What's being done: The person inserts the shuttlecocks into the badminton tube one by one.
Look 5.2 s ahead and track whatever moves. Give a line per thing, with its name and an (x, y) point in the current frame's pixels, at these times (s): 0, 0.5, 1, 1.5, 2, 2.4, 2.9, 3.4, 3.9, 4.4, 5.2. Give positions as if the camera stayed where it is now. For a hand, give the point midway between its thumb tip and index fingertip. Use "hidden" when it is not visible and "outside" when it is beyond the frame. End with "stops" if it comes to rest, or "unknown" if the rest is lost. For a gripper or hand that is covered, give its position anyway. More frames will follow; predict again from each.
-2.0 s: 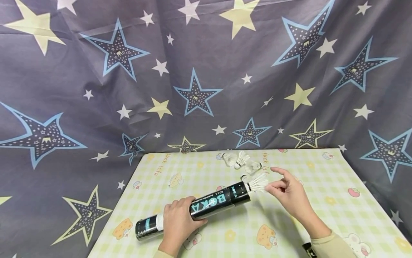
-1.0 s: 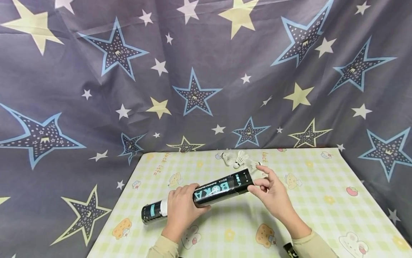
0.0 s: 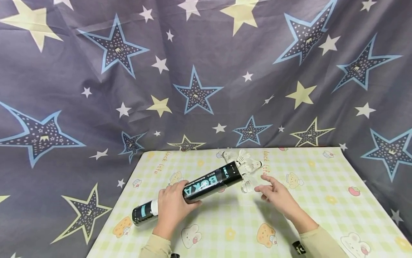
black badminton tube: (188, 192) (186, 196) (188, 196) (189, 197) (191, 199) (193, 203) (199, 204) (201, 203) (200, 204) (200, 205) (202, 208)
white shuttlecock: (247, 185) (247, 185) (249, 184) (253, 182) (259, 177) (258, 179) hidden hidden hidden hidden hidden
left hand: (190, 191) (187, 194) (189, 195) (192, 196) (193, 198) (196, 203) (202, 203) (204, 203) (203, 205) stops
right hand: (255, 179) (247, 177) (248, 176) (252, 176) (264, 172) (262, 173) (251, 180) (248, 183) (246, 182) (246, 183) (250, 168)

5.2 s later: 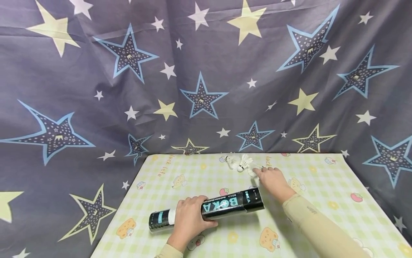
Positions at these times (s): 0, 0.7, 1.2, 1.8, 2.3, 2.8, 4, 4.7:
white shuttlecock: (254, 171) (259, 172) (265, 177) (269, 175) (262, 189) hidden hidden hidden
right hand: (253, 172) (259, 170) (264, 175) (269, 178) (256, 187) (253, 184) (264, 178) (247, 157)

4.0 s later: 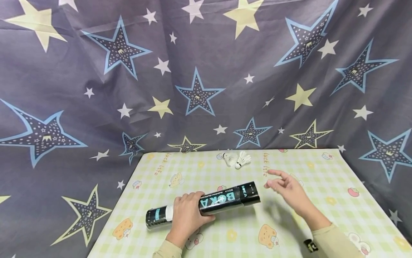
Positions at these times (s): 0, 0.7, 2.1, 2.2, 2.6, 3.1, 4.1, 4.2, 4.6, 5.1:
white shuttlecock: (243, 160) (243, 160) (248, 170) (256, 170) (280, 181) (264, 193) (262, 198) (262, 198) hidden hidden
right hand: (261, 175) (245, 154) (246, 166) (254, 166) (281, 176) (264, 188) (251, 198) (250, 198) (250, 197) (250, 194)

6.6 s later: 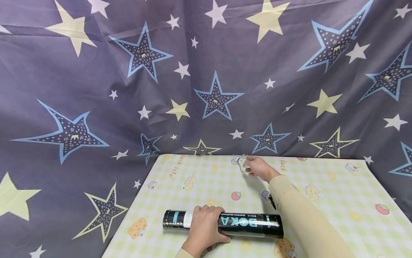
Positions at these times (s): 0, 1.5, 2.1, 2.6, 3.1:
black badminton tube: (222, 223) (223, 205) (224, 208) (226, 209) (214, 187)
white shuttlecock: (243, 164) (290, 195) hidden hidden hidden
left hand: (222, 225) (224, 206) (226, 209) (227, 211) (215, 187)
right hand: (240, 159) (291, 193) (277, 202) (273, 199) (303, 187)

